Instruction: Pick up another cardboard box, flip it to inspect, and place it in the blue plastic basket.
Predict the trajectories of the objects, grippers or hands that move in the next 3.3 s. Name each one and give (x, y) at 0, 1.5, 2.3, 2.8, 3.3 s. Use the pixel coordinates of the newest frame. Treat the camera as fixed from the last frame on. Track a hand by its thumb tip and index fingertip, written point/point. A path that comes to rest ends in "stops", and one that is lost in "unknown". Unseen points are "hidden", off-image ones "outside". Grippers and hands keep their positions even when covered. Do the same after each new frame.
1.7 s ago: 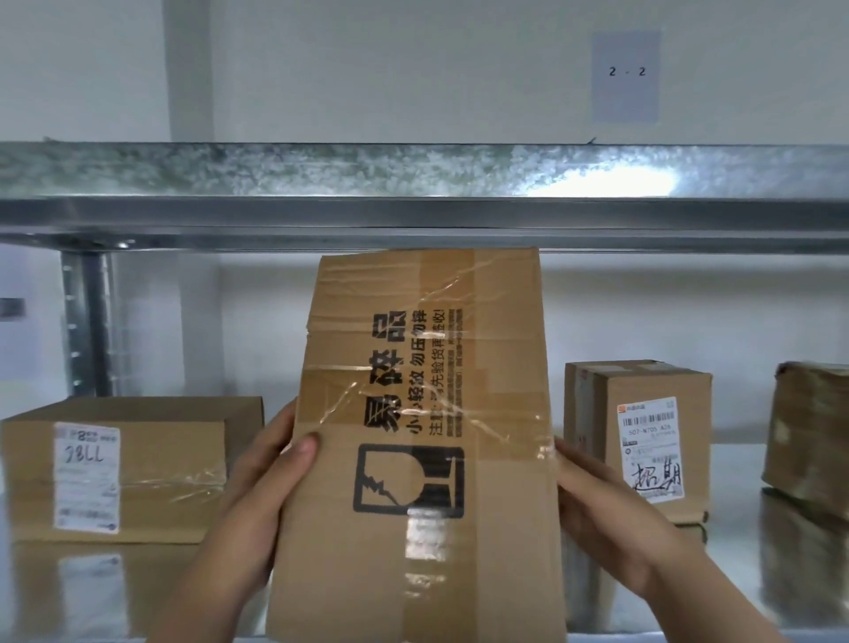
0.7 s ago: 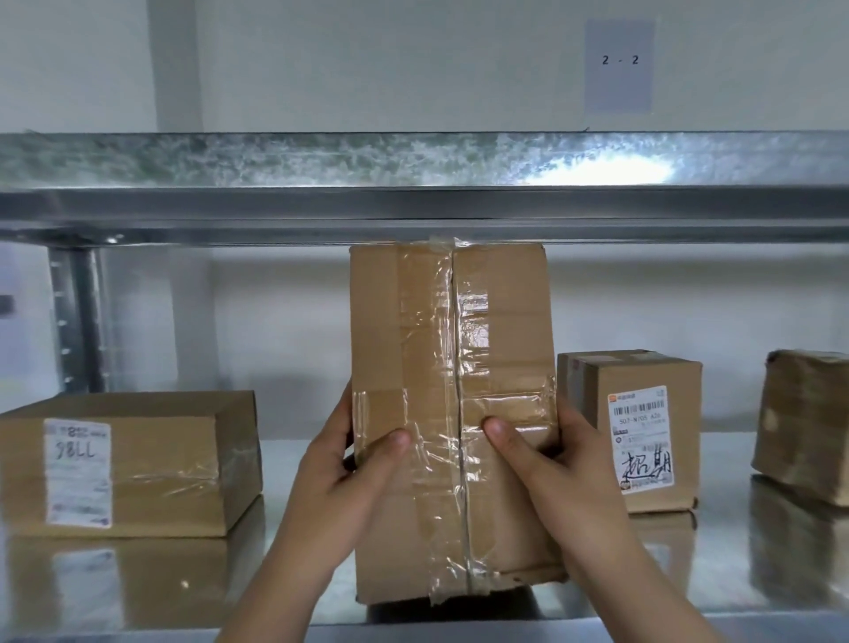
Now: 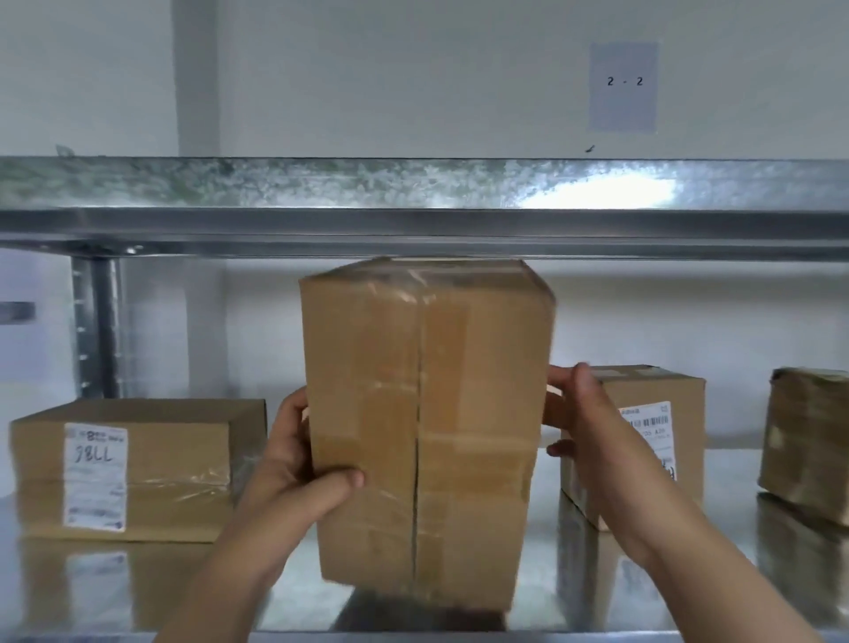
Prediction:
large cardboard box with black fragile print: (427, 431) (456, 475) (451, 396) (466, 380) (463, 406)
left hand: (361, 491)/(344, 401) (291, 380)/(379, 404) (340, 332)/(366, 348) (368, 423)/(368, 362) (409, 405)/(375, 361)
right hand: (589, 363)/(514, 357) (594, 345)/(512, 373) (528, 427)/(504, 340) (546, 381)/(505, 367) (514, 424)/(508, 387)

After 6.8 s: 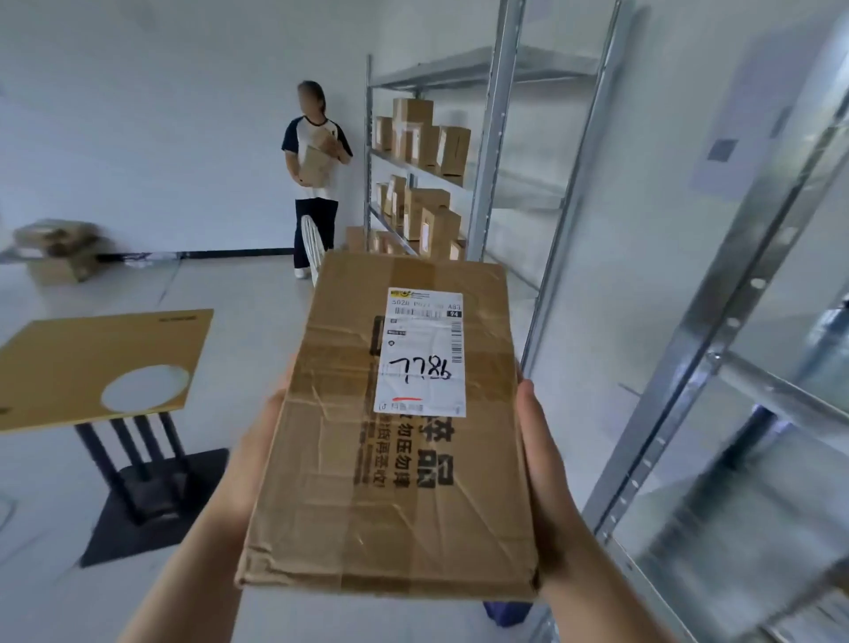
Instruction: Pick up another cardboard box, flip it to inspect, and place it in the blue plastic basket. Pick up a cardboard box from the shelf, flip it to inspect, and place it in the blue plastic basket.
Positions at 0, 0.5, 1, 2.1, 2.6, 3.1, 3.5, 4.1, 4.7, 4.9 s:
large cardboard box with black fragile print: hidden hidden (484, 368) (506, 476) (498, 493) (498, 497) (495, 499) (495, 499) hidden hidden

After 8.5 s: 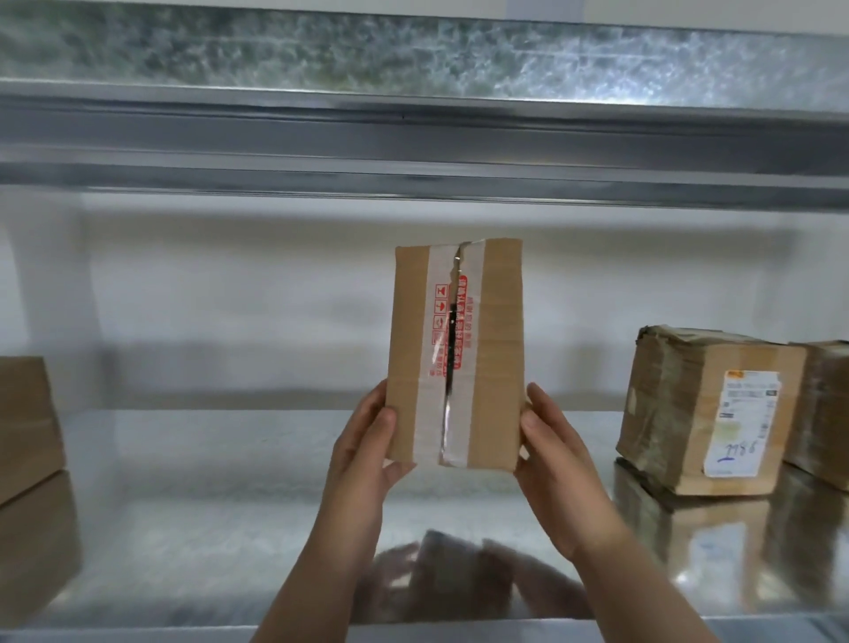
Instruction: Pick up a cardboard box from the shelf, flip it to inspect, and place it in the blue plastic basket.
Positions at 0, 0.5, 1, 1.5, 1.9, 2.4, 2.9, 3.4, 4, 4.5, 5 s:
small cardboard box with white and red tape: (455, 354) (462, 350) (449, 348) (454, 362) (448, 364) (460, 377) (473, 450) (462, 447) (471, 391) (473, 379) (450, 422)
left hand: (404, 402)/(406, 377) (401, 422)/(399, 374) (396, 398)/(382, 371) (400, 398)/(408, 373) (415, 417)/(408, 365) (395, 455)/(401, 385) (395, 395)/(414, 406) (386, 401)/(422, 403) (428, 373)/(412, 358) (402, 396)/(412, 373) (415, 454)/(362, 355)
right hand: (509, 412)/(507, 380) (522, 423)/(517, 364) (516, 427)/(505, 375) (500, 428)/(499, 369) (489, 433)/(495, 368) (538, 401)/(494, 394) (530, 406)/(477, 389) (533, 402)/(487, 387) (524, 383)/(509, 361) (561, 375)/(512, 352) (526, 401)/(492, 381)

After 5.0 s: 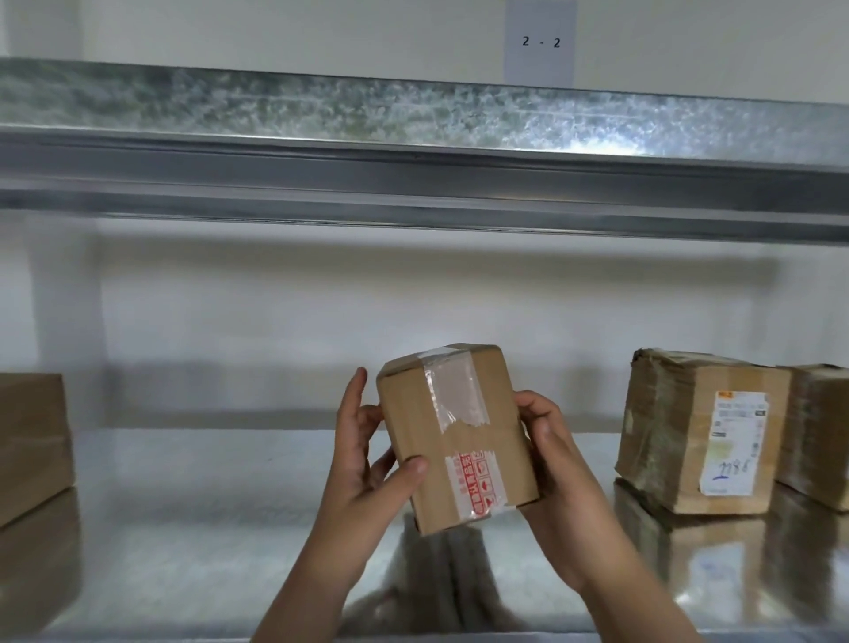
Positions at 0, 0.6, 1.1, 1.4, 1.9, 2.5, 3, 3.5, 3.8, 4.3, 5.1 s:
small cardboard box with white and red tape: (458, 437) (474, 411) (469, 440) (466, 438) (461, 451) (459, 445) (459, 415) (464, 405) (461, 397) (461, 426) (467, 421)
left hand: (425, 467)/(376, 372) (404, 477)/(406, 412) (436, 469)/(410, 407) (425, 459)/(412, 408) (402, 426)/(406, 408) (455, 474)/(412, 399) (382, 434)/(386, 419) (421, 467)/(400, 410) (425, 444)/(411, 414) (429, 442)/(401, 397) (418, 476)/(404, 404)
right hand: (530, 415)/(496, 399) (516, 439)/(522, 379) (498, 475)/(496, 410) (495, 465)/(495, 412) (504, 460)/(487, 407) (490, 460)/(473, 419) (514, 440)/(504, 417) (512, 455)/(502, 402) (516, 442)/(512, 396) (495, 462)/(501, 417) (528, 435)/(497, 412)

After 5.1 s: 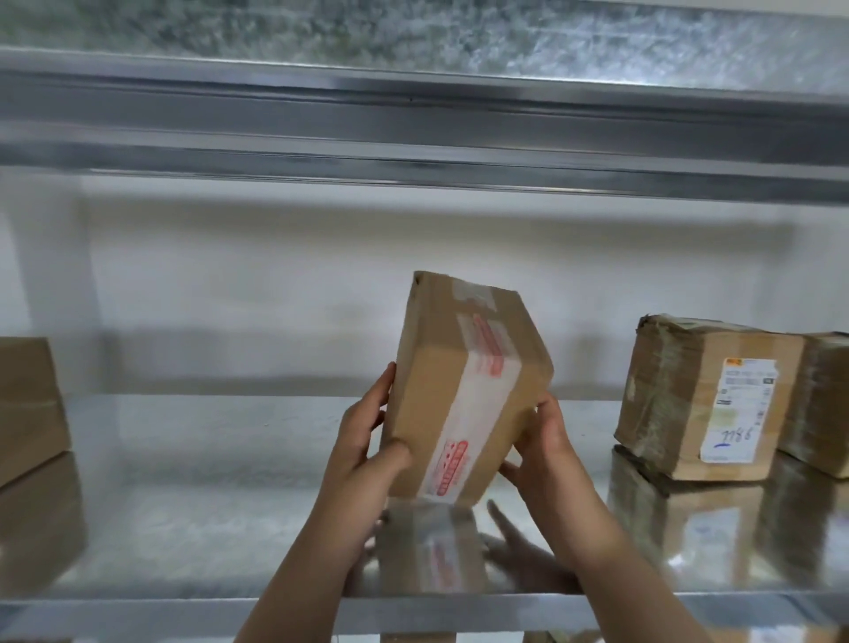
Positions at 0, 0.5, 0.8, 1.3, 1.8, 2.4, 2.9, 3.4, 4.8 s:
small cardboard box with white and red tape: (464, 387) (454, 421) (449, 416) (454, 407) (449, 393) (443, 381) (450, 424) (448, 406) hidden
left hand: (414, 442)/(399, 369) (437, 435)/(408, 369) (428, 434)/(402, 365) (394, 409)/(398, 389) (400, 446)/(390, 375) (402, 445)/(374, 358) (427, 438)/(383, 359) (387, 415)/(380, 389) unknown
right hand: (528, 401)/(496, 378) (484, 434)/(479, 370) (471, 431)/(471, 366) (513, 404)/(495, 379) (516, 436)/(492, 362) (506, 438)/(492, 357) (486, 437)/(488, 371) (514, 401)/(510, 353) unknown

